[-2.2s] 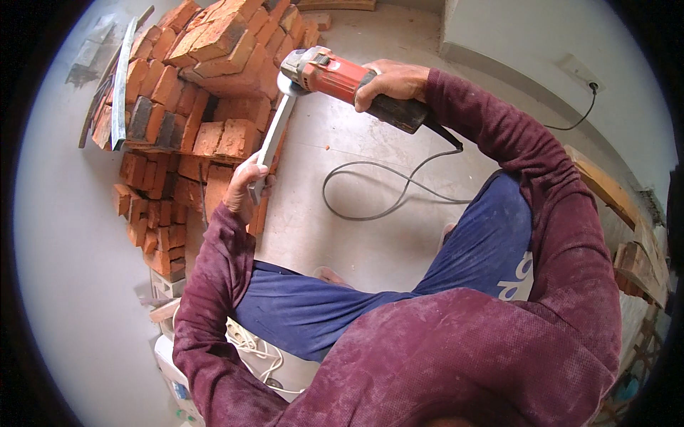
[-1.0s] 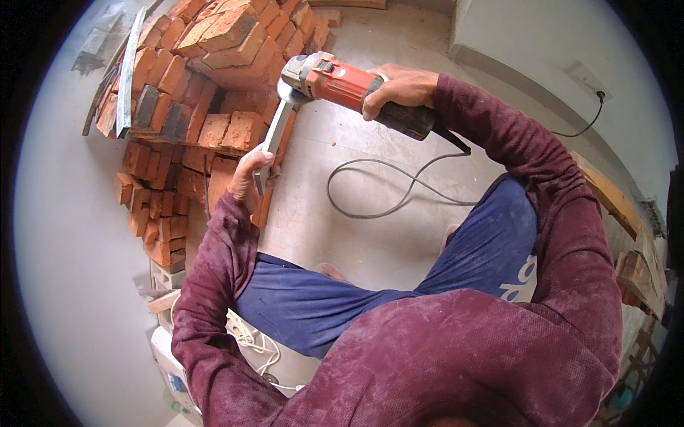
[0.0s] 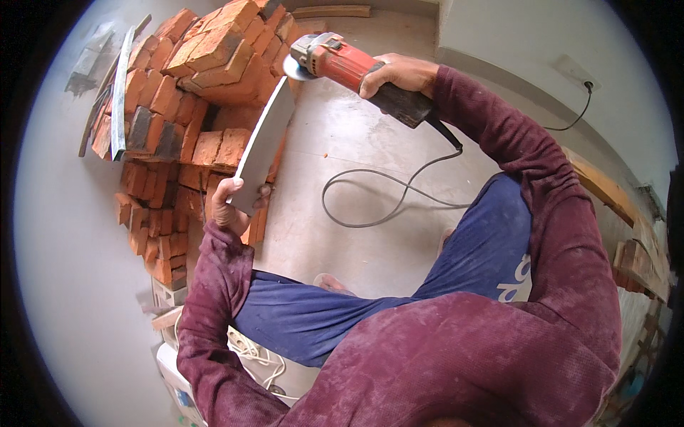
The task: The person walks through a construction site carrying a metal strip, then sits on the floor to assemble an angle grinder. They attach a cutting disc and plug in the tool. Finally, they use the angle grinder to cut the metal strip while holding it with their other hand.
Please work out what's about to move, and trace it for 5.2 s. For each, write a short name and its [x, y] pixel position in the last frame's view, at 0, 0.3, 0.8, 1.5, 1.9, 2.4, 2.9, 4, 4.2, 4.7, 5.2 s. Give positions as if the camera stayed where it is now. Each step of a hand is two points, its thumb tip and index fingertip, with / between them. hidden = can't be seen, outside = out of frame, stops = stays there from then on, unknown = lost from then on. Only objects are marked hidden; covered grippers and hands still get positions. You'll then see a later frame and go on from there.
red and black angle grinder: [358, 74] [356, 78] [345, 91] [357, 78] [376, 77] [381, 74] [383, 65] [369, 73] [366, 75] [357, 82] [358, 84]
gray rectangular tile strip: [264, 144] [267, 144] [263, 147] [256, 152] [272, 208] [291, 208] [291, 213] [278, 144] [280, 144] [276, 147] [281, 148]
left hand: [237, 180]/[260, 162] [245, 186]/[264, 165] [248, 179]/[263, 163] [227, 180]/[254, 162] [250, 192]/[266, 211] [271, 206]/[277, 206] [295, 214]/[293, 209] [280, 146]/[297, 151] [278, 142]/[297, 150] [276, 138]/[295, 150] [277, 135]/[297, 150]
right hand: [363, 94]/[364, 90] [359, 99]/[361, 93] [358, 115]/[359, 107] [363, 98]/[367, 92] [375, 90]/[378, 87] [379, 87]/[382, 84] [386, 86]/[385, 77] [376, 98]/[374, 87] [374, 101]/[372, 90] [367, 109]/[366, 98] [369, 112]/[367, 99]

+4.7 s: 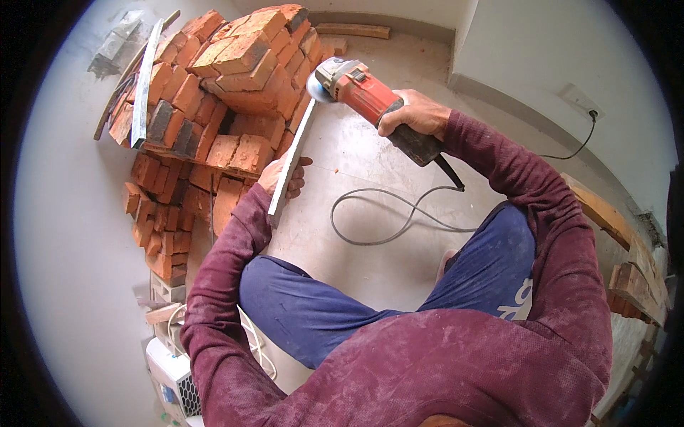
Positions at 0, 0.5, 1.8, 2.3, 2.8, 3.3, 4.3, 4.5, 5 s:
red and black angle grinder: [375, 104] [376, 105] [371, 110] [372, 107] [367, 112] stops
right hand: [383, 130]/[382, 119] [384, 132]/[383, 120] [380, 135]/[380, 124] [382, 135]/[381, 122] [380, 139]/[379, 126] stops

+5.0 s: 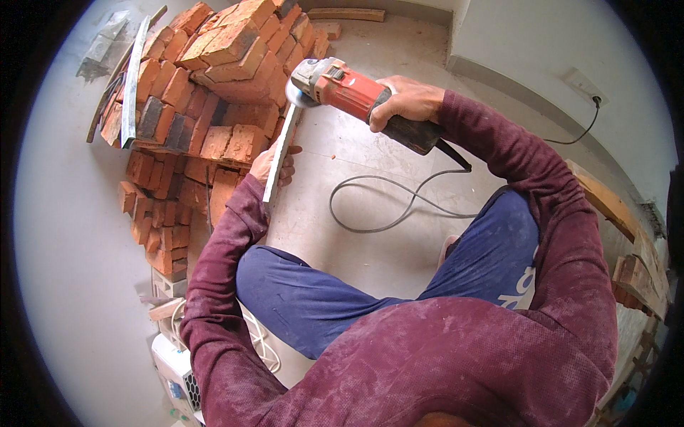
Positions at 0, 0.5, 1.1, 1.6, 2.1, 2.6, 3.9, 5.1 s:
red and black angle grinder: [361, 100] [362, 98] [369, 83] [390, 67] [391, 70] [388, 72] [383, 71] [378, 72]
gray rectangular tile strip: [281, 151] [283, 148] [283, 145] [272, 144] [258, 132] [237, 167] [230, 158] [203, 179]
left hand: [282, 134]/[299, 150] [284, 135]/[300, 150] [278, 139]/[293, 150] [261, 139]/[256, 141] [248, 157]/[237, 151] [232, 168]/[223, 163] [231, 186]/[219, 178] [201, 205]/[192, 208]
right hand: [377, 127]/[375, 113] [374, 126]/[374, 115] [380, 108]/[380, 96] [389, 86]/[394, 83] [391, 86]/[395, 84] [390, 87]/[395, 83] [390, 86]/[395, 81] [386, 89]/[389, 82]

